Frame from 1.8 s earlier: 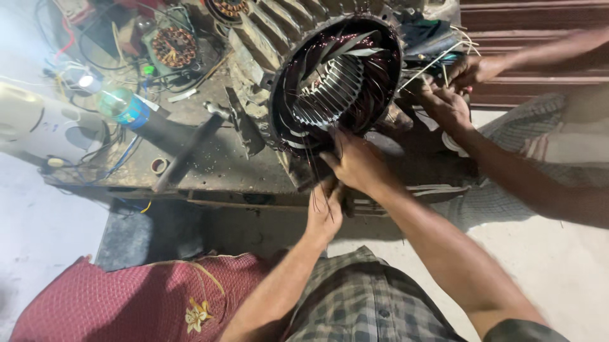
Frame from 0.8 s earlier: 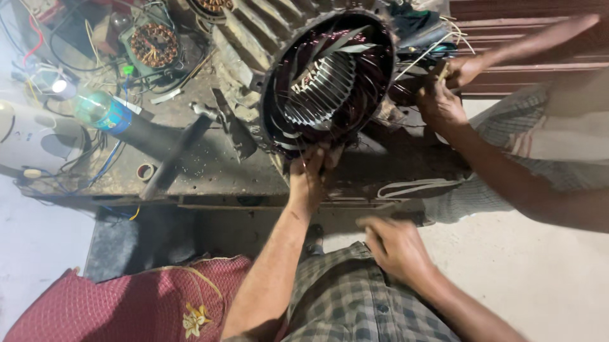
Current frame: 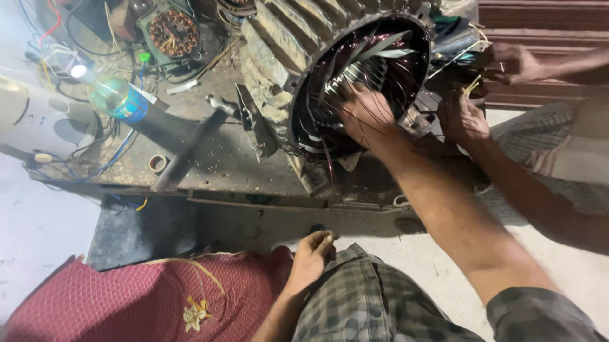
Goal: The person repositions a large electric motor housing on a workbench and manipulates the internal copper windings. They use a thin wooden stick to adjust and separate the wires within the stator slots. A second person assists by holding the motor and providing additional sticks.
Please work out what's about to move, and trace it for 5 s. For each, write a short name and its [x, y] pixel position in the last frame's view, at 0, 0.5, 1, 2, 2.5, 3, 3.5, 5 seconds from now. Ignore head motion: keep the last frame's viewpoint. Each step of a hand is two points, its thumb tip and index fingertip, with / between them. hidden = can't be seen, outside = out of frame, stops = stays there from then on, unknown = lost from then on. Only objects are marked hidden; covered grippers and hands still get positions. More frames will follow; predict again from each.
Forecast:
copper winding lead wires: [357, 119] [356, 119] [361, 121] [353, 165] [363, 154] [367, 168] [362, 167] [376, 167]
left hand: [333, 236]/[338, 239] [361, 208]/[363, 211] [352, 205]/[355, 207] [359, 160]/[368, 158] [365, 148]/[373, 143] [365, 154]/[372, 150] [364, 163]/[370, 160] [374, 166]/[380, 163]
right hand: [344, 109]/[338, 102] [329, 102]/[334, 90] [332, 98]/[339, 89] [367, 167]/[377, 163] [383, 161]/[390, 155] [382, 183]/[387, 179] [391, 210]/[393, 204] [413, 211]/[417, 212]

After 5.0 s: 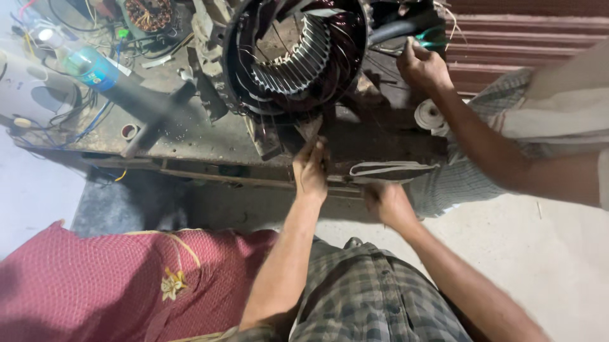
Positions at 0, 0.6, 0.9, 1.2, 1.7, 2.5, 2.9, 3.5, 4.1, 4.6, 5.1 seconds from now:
thin cream stick-like sleeve: hidden hidden hidden hidden [394, 92] [394, 92] [394, 92] hidden hidden hidden [400, 82]
copper winding lead wires: [319, 143] [281, 167] [293, 125] [307, 121] [310, 149] [310, 149] [310, 149] [310, 149] [328, 130] [338, 119] [358, 86]
left hand: [320, 143]/[326, 140] [236, 167]/[238, 163] [287, 127]/[294, 122] [296, 115]/[295, 116] [209, 72]/[210, 67] [175, 39]/[169, 30] [134, 136]/[144, 138] [263, 148]/[261, 146] [308, 112]/[306, 107] outside [353, 98]/[362, 85]
right hand: [362, 190]/[367, 192] [408, 131]/[413, 121] [404, 122]/[410, 114] [446, 102]/[451, 99] [398, 25]/[400, 19] [428, 60]/[428, 62] [437, 82]/[437, 84] [391, 95]/[394, 99] [382, 104]/[395, 97] [407, 84]/[414, 73] [406, 101]/[401, 94]

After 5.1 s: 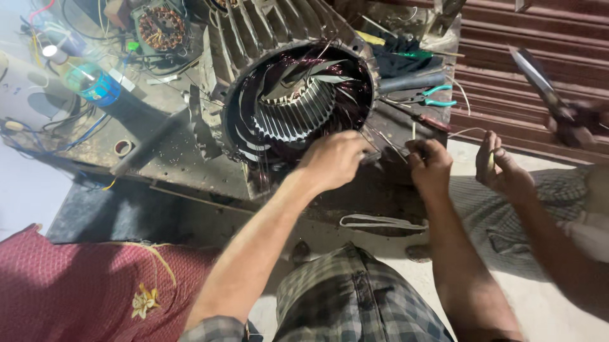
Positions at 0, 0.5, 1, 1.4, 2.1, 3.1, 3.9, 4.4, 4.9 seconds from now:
thin cream stick-like sleeve: [414, 131] [440, 140] [413, 165] [407, 189] [374, 248] [359, 270] [368, 272] [352, 267] [353, 260]
copper winding lead wires: [366, 147] [354, 104] [333, 177] [320, 169] [338, 191] [343, 202] [345, 203] [339, 212] [341, 188]
left hand: [360, 153]/[372, 141] [345, 111]/[353, 102] [349, 181]/[339, 170] [329, 171]/[325, 167] [338, 194]/[343, 194] [353, 221]/[352, 216] [354, 224]/[352, 215] [334, 219]/[334, 196] [329, 187]/[349, 177]
right hand: [417, 154]/[412, 146] [437, 164]/[443, 148] [419, 176]/[418, 172] [409, 195]/[411, 193] [377, 255]/[380, 249] [357, 256]/[358, 257] [360, 254]/[359, 255] [348, 240]/[348, 237] [353, 241]/[352, 237]

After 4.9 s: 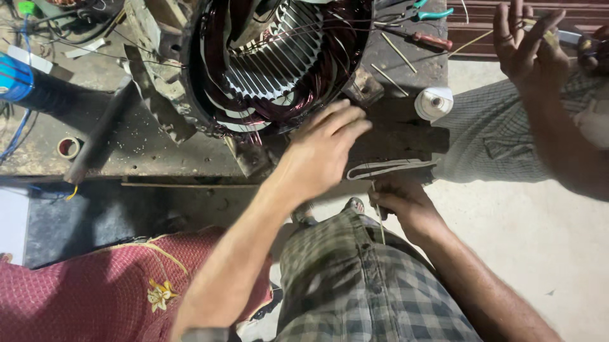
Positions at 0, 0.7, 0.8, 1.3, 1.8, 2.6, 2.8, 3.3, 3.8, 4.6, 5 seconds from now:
thin cream stick-like sleeve: [379, 214] [360, 184] [354, 179] [365, 179] [369, 166] [337, 121] [336, 116] [334, 91] [349, 91] [339, 84] [339, 84]
thin cream stick-like sleeve: [390, 80] [390, 80] [390, 80] [390, 80] [390, 80] [390, 80] [390, 80] [390, 80] [390, 80] [454, 57] [456, 120]
copper winding lead wires: [357, 143] [345, 150] [338, 140] [339, 128] [340, 125] [337, 134] [337, 133] [330, 108] [340, 123] [383, 75] [366, 108]
left hand: [348, 145]/[370, 128] [337, 158]/[351, 144] [331, 152]/[343, 132] [326, 138]/[334, 98] [320, 113]/[321, 95] [328, 157]/[349, 128] [333, 144]/[348, 130] [324, 119]/[330, 102] [324, 116]/[324, 89] [398, 74]/[396, 47] [370, 120]/[378, 110]
right hand: [376, 195]/[373, 191] [353, 162]/[350, 166] [344, 152]/[339, 152] [353, 145]/[353, 150] [351, 138]/[352, 143] [348, 173]/[342, 172] [360, 180]/[355, 188] [391, 181]/[388, 184] [389, 108]/[396, 105] [436, 78]/[443, 76] [436, 134]/[438, 114]

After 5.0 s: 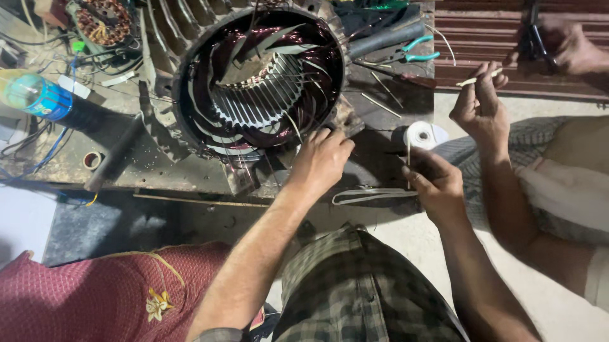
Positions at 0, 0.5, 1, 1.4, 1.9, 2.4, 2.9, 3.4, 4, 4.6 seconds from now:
thin cream stick-like sleeve: [408, 160] [382, 178] [375, 184] [373, 187] [374, 188] [374, 187] [377, 187] [376, 187] [385, 186] [380, 182]
copper winding lead wires: [338, 143] [346, 158] [349, 166] [349, 167] [351, 167] [353, 168] [355, 169] [356, 170] [360, 169] [360, 174]
left hand: [341, 153]/[350, 145] [340, 166]/[358, 162] [344, 178]/[360, 171] [344, 177]/[360, 172] [344, 179]/[361, 171] [356, 176]/[360, 167] [359, 175]/[359, 168] [360, 174]/[358, 168] [348, 177]/[368, 171] [349, 183]/[366, 176]
right hand: [406, 170]/[409, 151] [390, 193]/[394, 184] [383, 201]/[384, 193] [383, 203]/[385, 196] [380, 204]/[382, 197] [380, 204]/[383, 196] [381, 204]/[385, 197] [381, 205]/[385, 199] [389, 203]/[389, 192] [381, 194]/[386, 185]

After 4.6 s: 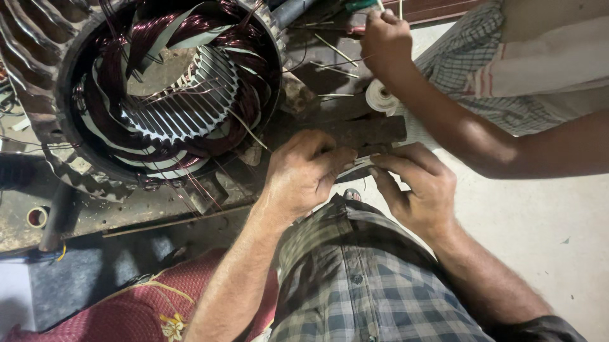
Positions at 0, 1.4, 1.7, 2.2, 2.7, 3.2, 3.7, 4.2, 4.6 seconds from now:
thin cream stick-like sleeve: [373, 165] [368, 156] [366, 155] [368, 157] [365, 159] [365, 161] [360, 162] [355, 166] [360, 164]
copper winding lead wires: [344, 154] [337, 155] [335, 156] [337, 158] [336, 162] [339, 163] stops
left hand: [336, 168]/[352, 154] [334, 164]/[337, 156] [333, 163]/[337, 156] [332, 165]/[337, 163] [332, 167]/[336, 164] [332, 171]/[337, 166] [333, 171]/[338, 166] [336, 174]/[340, 166] [340, 168]/[341, 159]
right hand: [373, 169]/[376, 159] [365, 165]/[369, 158] [368, 172]/[364, 160] stops

